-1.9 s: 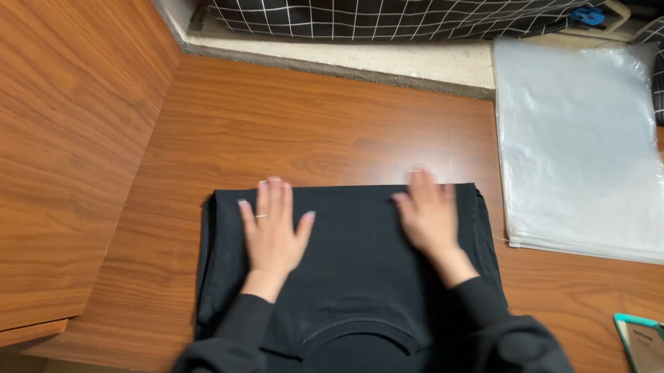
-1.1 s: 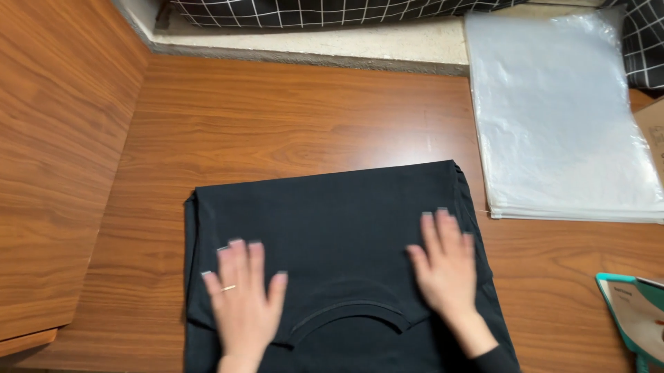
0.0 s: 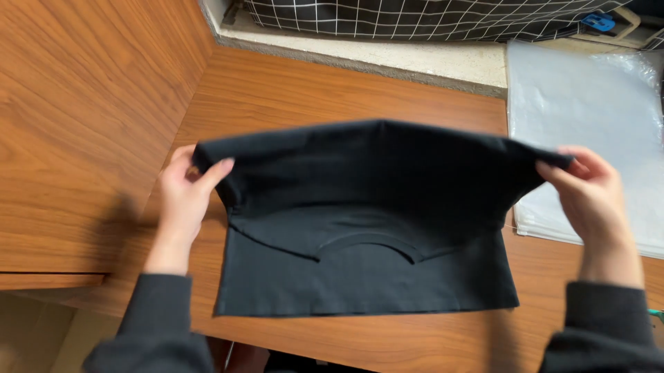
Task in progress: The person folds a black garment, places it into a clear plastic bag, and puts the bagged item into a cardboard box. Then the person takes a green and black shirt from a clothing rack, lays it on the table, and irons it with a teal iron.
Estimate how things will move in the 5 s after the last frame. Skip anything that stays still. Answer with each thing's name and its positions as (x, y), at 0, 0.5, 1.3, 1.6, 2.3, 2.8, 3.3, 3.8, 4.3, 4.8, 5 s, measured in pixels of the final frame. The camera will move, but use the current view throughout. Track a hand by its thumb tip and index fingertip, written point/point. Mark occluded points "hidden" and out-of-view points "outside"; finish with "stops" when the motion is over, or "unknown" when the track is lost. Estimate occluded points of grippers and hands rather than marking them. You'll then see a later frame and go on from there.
black garment: (368, 218) (365, 259) (364, 263) (366, 264) (362, 265) (360, 262) (366, 262) (363, 263) (326, 260) (320, 276) (317, 275)
left hand: (229, 161)/(214, 151) (228, 306)/(229, 274) (270, 252)/(245, 224) (358, 243)/(347, 208) (351, 277)/(330, 238) (267, 278)/(238, 247) (354, 245)/(359, 210) (265, 220)/(256, 194) (226, 286)/(212, 256) (216, 357)/(225, 314) (220, 350)/(259, 337)
right hand: (544, 170)/(555, 155) (518, 310)/(509, 272) (473, 252)/(486, 232) (354, 237)/(361, 206) (377, 256)/(387, 224) (471, 275)/(482, 247) (362, 242)/(354, 215) (451, 256)/(468, 231) (388, 259)/(382, 231) outside/(291, 330) (311, 367)/(286, 331)

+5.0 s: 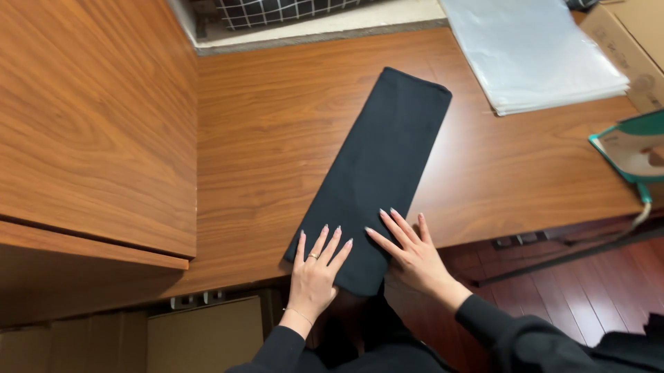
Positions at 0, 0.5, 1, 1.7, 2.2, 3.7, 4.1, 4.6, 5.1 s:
black garment: (376, 181) (400, 216) (423, 168) (414, 170) (383, 156) (278, 134) (271, 137) stops
clear plastic zip bag: hidden hidden hidden hidden hidden hidden (488, 83) (470, 113) (437, 111)
left hand: (321, 272)/(351, 240) (325, 302)/(344, 288) (385, 124)/(381, 128) (382, 202)/(361, 201) (375, 162)/(351, 138) (286, 180)/(286, 148) (387, 162)/(386, 142) (405, 185)/(404, 187) (367, 173)/(371, 173)
right hand: (395, 261)/(369, 231) (423, 295)/(405, 285) (457, 138)/(447, 141) (440, 136)/(460, 127) (374, 147)/(373, 115) (502, 90)/(499, 98) (435, 128)/(433, 125) (408, 190)/(415, 189) (467, 184)/(475, 187)

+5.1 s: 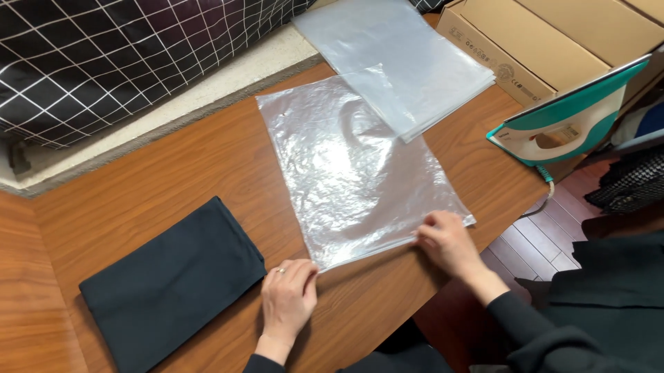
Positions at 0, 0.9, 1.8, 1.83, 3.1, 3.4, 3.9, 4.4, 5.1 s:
black garment: (171, 285) (182, 288) (284, 277) (303, 272) (437, 293) (404, 274) (376, 216) (348, 170) (322, 127)
clear plastic zip bag: (355, 174) (353, 169) (353, 169) (353, 169) (352, 160) (356, 166) (348, 171) (347, 176) (345, 177)
left hand: (312, 274)/(316, 274) (265, 323)/(261, 312) (259, 287)/(237, 274) (274, 281)/(253, 265) (393, 209)/(388, 212) (395, 243)/(390, 241) (313, 271)/(318, 254) (342, 289)/(347, 269) (341, 287)/(352, 277)
right hand: (413, 234)/(421, 236) (197, 236)/(186, 202) (308, 295)/(301, 265) (325, 291)/(316, 263) (465, 281)/(453, 270) (421, 242)/(408, 237) (408, 200)/(390, 205) (365, 168)/(380, 156) (363, 169)/(373, 160)

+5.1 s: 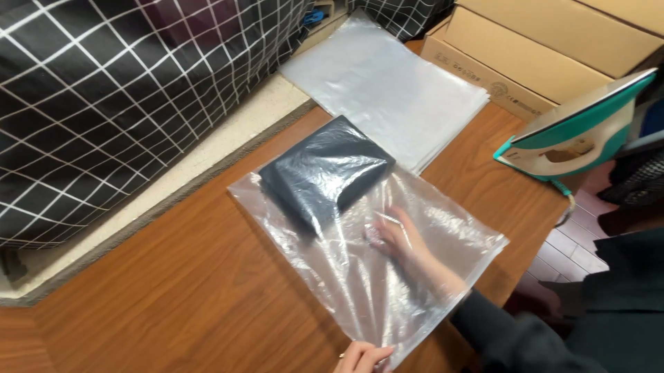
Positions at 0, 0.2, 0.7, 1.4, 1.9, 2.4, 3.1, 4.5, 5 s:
black garment: (326, 173) (326, 173) (326, 173) (326, 173) (326, 173) (329, 207) (340, 214) (385, 312) (392, 309)
clear plastic zip bag: (363, 233) (366, 238) (367, 243) (365, 241) (369, 247) (356, 283) (376, 298) (390, 322) (387, 318)
left hand: (383, 363)/(394, 352) (388, 363)/(387, 356) (481, 307)/(471, 285) (471, 284)/(468, 281) outside outside (302, 353)/(314, 331) (374, 308)/(353, 276) (294, 287)/(261, 285)
right hand: (381, 222)/(386, 206) (435, 302)/(424, 303) (496, 250)/(494, 262) (497, 253)/(498, 264) (495, 255)/(504, 273) (475, 276)/(486, 262) (446, 285)/(425, 282) (399, 287)/(394, 253) (442, 248)/(455, 236)

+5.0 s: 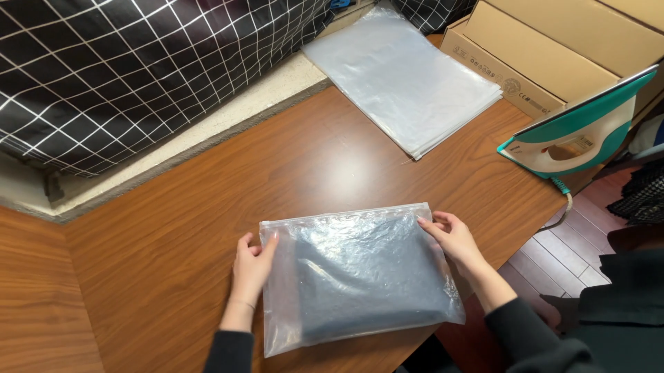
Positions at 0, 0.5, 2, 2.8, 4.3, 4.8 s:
black garment: (368, 278) (360, 212) (244, 336) (233, 331) stops
clear plastic zip bag: (358, 278) (351, 211) (236, 354) (223, 347) stops
left hand: (278, 236)/(250, 234) (258, 233)/(243, 222) outside outside outside unknown
right hand: (417, 219)/(435, 215) (454, 186)/(457, 169) (320, 322)/(318, 298) (352, 331)/(340, 306) outside outside

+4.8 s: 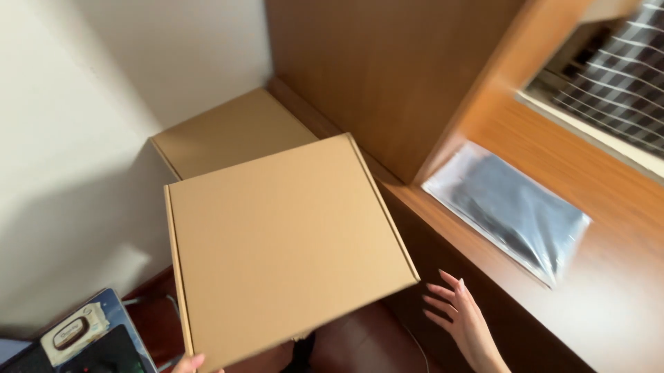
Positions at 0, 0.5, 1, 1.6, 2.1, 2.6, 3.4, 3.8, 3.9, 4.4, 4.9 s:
black garment: (516, 211) (516, 211) (516, 211) (516, 211) (516, 211) (516, 211) (516, 211) (516, 211) (516, 211) (507, 202) (513, 198)
clear plastic zip bag: (506, 209) (506, 209) (506, 209) (506, 209) (506, 209) (506, 209) (506, 209) (506, 209) (506, 209) (498, 199) (504, 194)
brown cardboard box: (348, 217) (523, 331) outside outside outside outside outside stops
right hand: (459, 284)/(440, 273) outside outside outside outside outside outside outside outside (535, 230)/(569, 227) (560, 201)/(560, 207)

